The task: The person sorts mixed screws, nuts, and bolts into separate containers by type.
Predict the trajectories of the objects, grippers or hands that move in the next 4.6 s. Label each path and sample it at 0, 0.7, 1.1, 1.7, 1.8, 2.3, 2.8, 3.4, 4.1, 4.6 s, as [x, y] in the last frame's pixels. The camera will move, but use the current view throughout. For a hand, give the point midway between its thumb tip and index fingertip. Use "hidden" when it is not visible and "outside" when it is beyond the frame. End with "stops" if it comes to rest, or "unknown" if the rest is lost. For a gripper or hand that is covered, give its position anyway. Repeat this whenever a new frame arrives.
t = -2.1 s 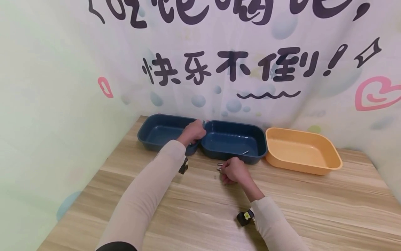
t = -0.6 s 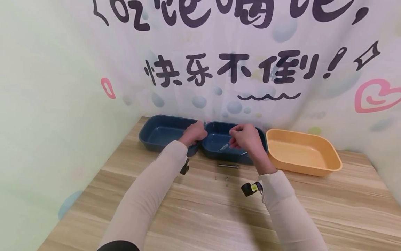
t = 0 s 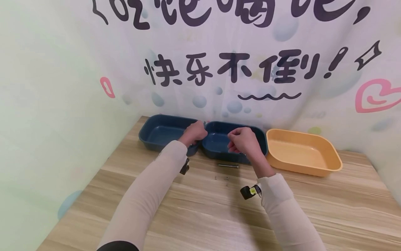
long silver bolt: [228, 166] [228, 166] [228, 166] [225, 166] [225, 166] [223, 166] [222, 166] [222, 166] [226, 141] [224, 148]
right hand: [227, 136] [219, 150] [217, 157] [218, 162] [219, 163] [221, 167] [221, 168] [221, 168] [224, 142] [232, 133]

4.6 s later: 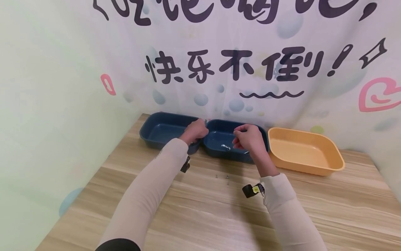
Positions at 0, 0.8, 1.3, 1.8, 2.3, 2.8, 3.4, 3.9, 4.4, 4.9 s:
left hand: [203, 131] [203, 131] [204, 121] [231, 153] [230, 172] [217, 170] [217, 176] stops
right hand: [233, 132] [237, 128] [263, 113] unknown

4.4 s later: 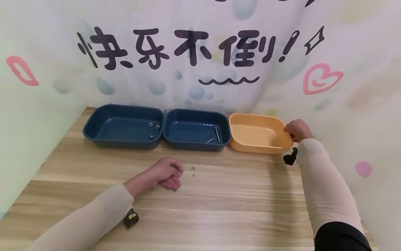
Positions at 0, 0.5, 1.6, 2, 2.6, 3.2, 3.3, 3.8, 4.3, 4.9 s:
small silver screw: [181, 172] [183, 172] [221, 168] [240, 159] [245, 136] [243, 136] [243, 137] [243, 129] stops
left hand: [182, 173] [182, 174] [220, 168] [239, 158] [245, 137] [242, 137] [242, 137] [242, 138] [240, 138] [229, 139]

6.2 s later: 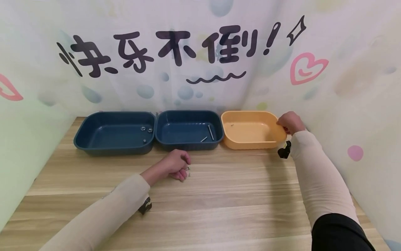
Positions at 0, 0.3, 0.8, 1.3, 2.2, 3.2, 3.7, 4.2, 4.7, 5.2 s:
small silver screw: [187, 168] [187, 168] [189, 168] [189, 168] [188, 168] [215, 149] [233, 140] [235, 135] stops
left hand: [188, 166] [189, 167] [190, 169] [190, 169] [190, 167] [215, 152] [233, 140] [235, 137] [234, 136] [235, 132]

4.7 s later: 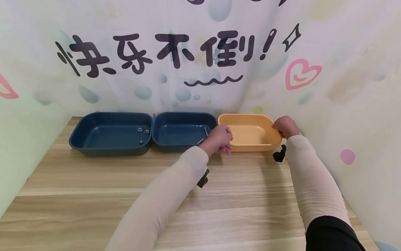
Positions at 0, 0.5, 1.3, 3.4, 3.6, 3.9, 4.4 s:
left hand: [231, 138] [232, 135] [234, 136] [188, 171] stops

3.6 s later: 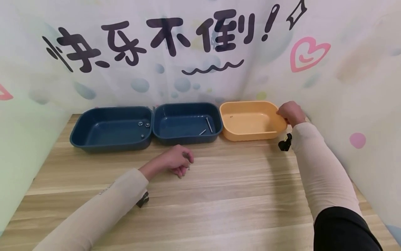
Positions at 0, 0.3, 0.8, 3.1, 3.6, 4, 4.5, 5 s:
small silver screw: [189, 165] [189, 165] [190, 163] [234, 130] [233, 123] [235, 120] [230, 120] hidden
left hand: [190, 165] [190, 165] [190, 165] [233, 132] [231, 123] [233, 120] [228, 120] [228, 121]

